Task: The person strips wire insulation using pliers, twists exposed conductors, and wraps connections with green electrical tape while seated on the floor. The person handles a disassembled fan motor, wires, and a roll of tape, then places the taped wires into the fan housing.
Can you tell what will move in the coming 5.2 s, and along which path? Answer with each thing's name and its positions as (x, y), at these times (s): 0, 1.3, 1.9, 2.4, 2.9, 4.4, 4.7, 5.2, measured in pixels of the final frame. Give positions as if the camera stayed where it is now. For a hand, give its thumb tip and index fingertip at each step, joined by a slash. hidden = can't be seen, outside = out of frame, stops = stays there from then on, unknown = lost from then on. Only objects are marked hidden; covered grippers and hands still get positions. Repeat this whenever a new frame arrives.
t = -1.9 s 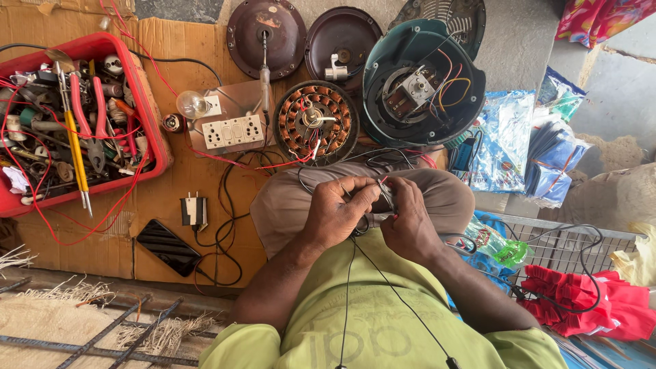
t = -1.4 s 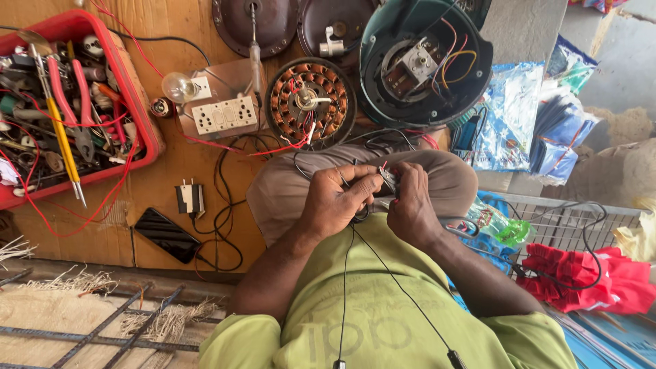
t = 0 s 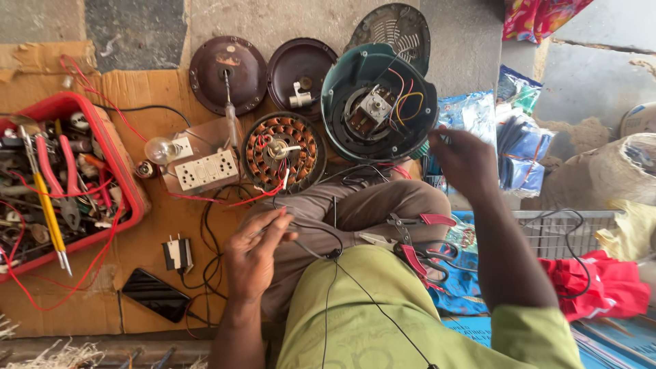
red-handled wire stripper pliers: (413, 236) (412, 248) (449, 214) (452, 210) (444, 171) (465, 186) (418, 227) (430, 226)
black power cord: (320, 230) (377, 190) (388, 186) (385, 193) (342, 177) (387, 191) (386, 185) (299, 202)
thin pink fan lead wire: hidden (383, 121) (389, 120) (406, 132) (422, 144) (406, 132) (406, 120) (405, 100)
left hand: (281, 223)/(284, 212) (395, 133)/(392, 127) (393, 129)/(385, 124) (408, 135)/(411, 127) (428, 151)/(431, 147) (403, 147)/(401, 121) (394, 147)/(399, 127) (378, 152)/(365, 139)
right hand: (434, 142)/(435, 136) (422, 238)/(429, 229) (456, 235)/(457, 218) (430, 222)/(433, 196) (420, 195)/(439, 156) (433, 206)/(454, 172) (401, 250)/(423, 200) (406, 109)/(410, 101)

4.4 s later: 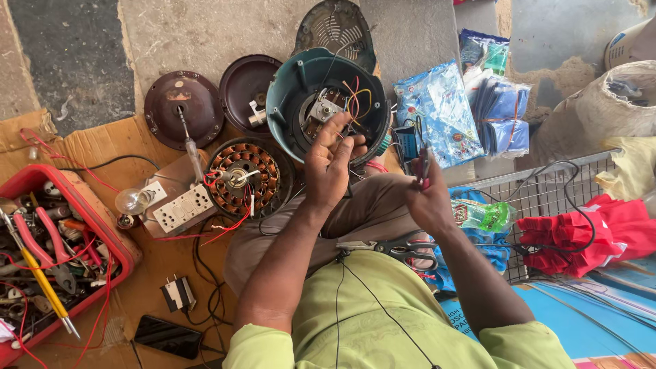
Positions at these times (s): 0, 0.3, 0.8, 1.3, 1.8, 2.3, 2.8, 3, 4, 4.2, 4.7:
red-handled wire stripper pliers: (423, 169) (384, 220) (383, 227) stops
black power cord: (350, 189) (347, 183) (266, 217) (283, 206) stops
thin pink fan lead wire: (356, 125) (352, 114) (346, 94) (367, 148) (363, 153) stops
left hand: (355, 142)/(349, 115) (346, 143)/(348, 122) (333, 151)/(320, 140) (370, 175)/(370, 166) (371, 184)/(371, 183) (373, 188)/(372, 188) (374, 188)/(372, 192) (377, 184)/(378, 189) (373, 182)/(379, 180) stops
right hand: (408, 190)/(422, 152) (384, 241)/(395, 187) (348, 103)/(352, 93) (395, 175)/(394, 170) (388, 192)/(388, 185) (385, 195)/(383, 190) (386, 191)/(386, 186) (390, 186)/(389, 184) (378, 192)/(378, 183) (383, 186)/(378, 178) (382, 190)/(383, 183)

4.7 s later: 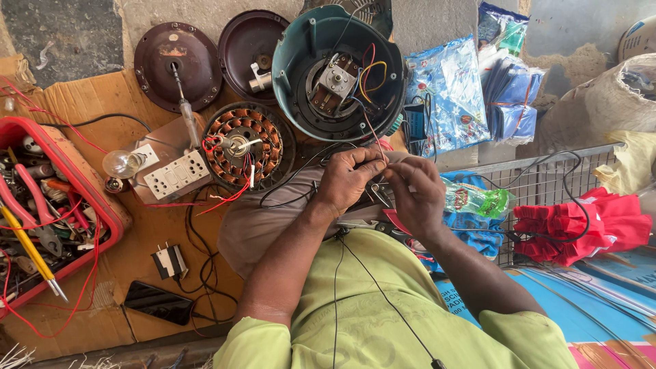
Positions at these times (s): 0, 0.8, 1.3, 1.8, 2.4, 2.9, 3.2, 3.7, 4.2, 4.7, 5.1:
black power cord: (289, 180) (291, 181) (291, 182) (289, 181) (290, 181) (303, 175) (288, 180) (286, 178) (301, 169) (289, 176) (290, 179)
left hand: (383, 162)/(388, 161) (383, 166)/(388, 162) (380, 165)/(385, 162) (379, 165)/(383, 161) (377, 165)/(382, 162) (383, 162)/(387, 158) (373, 164)/(377, 160) stops
right hand: (391, 172)/(392, 165) (394, 170)/(392, 168) (388, 180)/(393, 169) (399, 176)/(399, 164) (395, 176)/(391, 166) (385, 175)/(383, 165) (382, 178)/(386, 167) (390, 182)/(391, 166) (382, 175)/(388, 166) (375, 169)/(374, 165) (381, 179)/(388, 169)

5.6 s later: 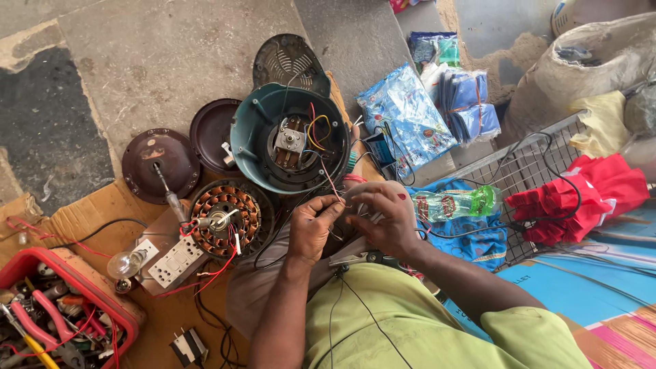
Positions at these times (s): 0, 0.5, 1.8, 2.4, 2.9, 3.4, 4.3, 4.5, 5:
green electrical tape roll: hidden hidden hidden hidden hidden hidden (59, 269) (59, 269) (59, 296)
black power cord: (275, 234) (273, 238) (272, 242) (333, 205) (294, 242) (288, 264) hidden hidden hidden
thin pink fan lead wire: (331, 181) (329, 183) (335, 193) (348, 192) (360, 191) (352, 213) hidden hidden (390, 238)
left hand: (341, 205)/(344, 201) (339, 209)/(342, 205) (335, 229)/(336, 220) (414, 212)/(415, 199) (365, 235)/(368, 229) (352, 276)/(338, 258) (81, 292)/(68, 294) (109, 255)/(91, 252) (115, 248)/(89, 246)
right hand: (352, 220)/(356, 203) (349, 223)/(348, 212) (362, 199)/(359, 210) (430, 187)/(420, 192) (375, 210)/(362, 216) (364, 222)/(359, 228) (417, 222)/(423, 220) (423, 236)/(430, 233) (384, 231)/(387, 223)

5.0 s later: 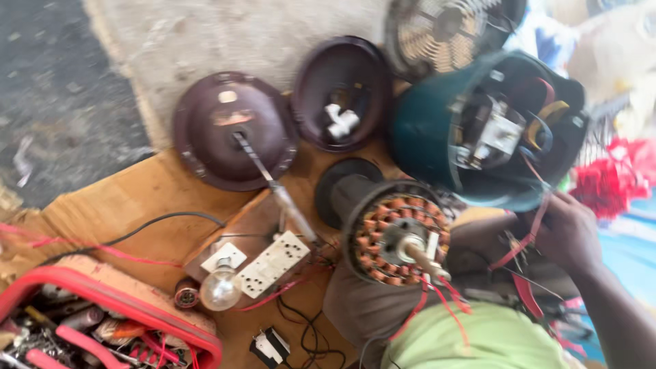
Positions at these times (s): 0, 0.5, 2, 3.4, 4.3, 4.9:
green electrical tape roll: (87, 327) outside outside (600, 305) (601, 308) (610, 318)
black power cord: hidden hidden (546, 320) (475, 280) (474, 280) (476, 285)
thin pink fan lead wire: (536, 220) (537, 203) (626, 269) (558, 231) (556, 232) (561, 236)
left hand: (128, 218)/(82, 218) outside (611, 345)/(612, 333) (536, 277)/(530, 264) (533, 276)/(529, 270) (537, 277)/(542, 269)
right hand: (526, 211)/(531, 201) (537, 200)/(539, 194) (621, 348)/(609, 335) (568, 279)/(550, 271) (572, 283)/(556, 274) (579, 289)/(564, 281)

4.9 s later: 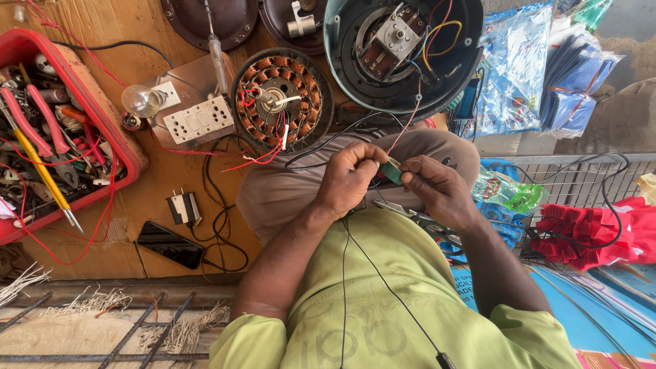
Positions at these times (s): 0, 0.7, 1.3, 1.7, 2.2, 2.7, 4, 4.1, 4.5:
green electrical tape roll: (392, 172) (393, 167) (401, 123) (400, 168) (390, 170) (391, 171) (383, 163) (384, 168) (384, 169)
thin pink fan lead wire: (405, 128) (405, 123) (390, 150) (401, 130) stops
left hand: (377, 160)/(384, 157) (379, 158)/(384, 157) (376, 176)/(378, 169) (370, 163)/(372, 151) (378, 163)/(381, 160) (375, 160)/(378, 156) stops
right hand: (405, 179)/(400, 174) (406, 178)/(402, 174) (426, 143)/(414, 121) (415, 174)/(408, 172) (402, 175)/(395, 172) (404, 180)/(399, 176) (387, 177)/(391, 169) stops

